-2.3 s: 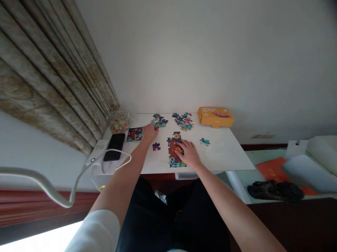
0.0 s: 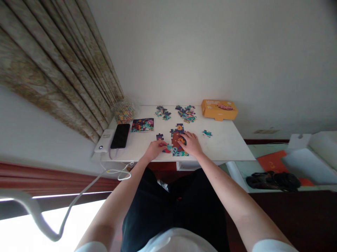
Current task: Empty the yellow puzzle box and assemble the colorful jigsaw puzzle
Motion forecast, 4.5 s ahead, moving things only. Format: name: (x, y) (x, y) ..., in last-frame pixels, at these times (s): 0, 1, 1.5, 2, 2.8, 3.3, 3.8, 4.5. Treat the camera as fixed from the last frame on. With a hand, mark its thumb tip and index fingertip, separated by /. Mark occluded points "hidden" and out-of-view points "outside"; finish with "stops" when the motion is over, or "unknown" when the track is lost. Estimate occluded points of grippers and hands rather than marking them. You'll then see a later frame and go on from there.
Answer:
left hand: (165, 147)/(166, 145) (168, 156)/(168, 150) (163, 146)/(166, 142) (165, 150)/(169, 143) (168, 148)/(173, 145) stops

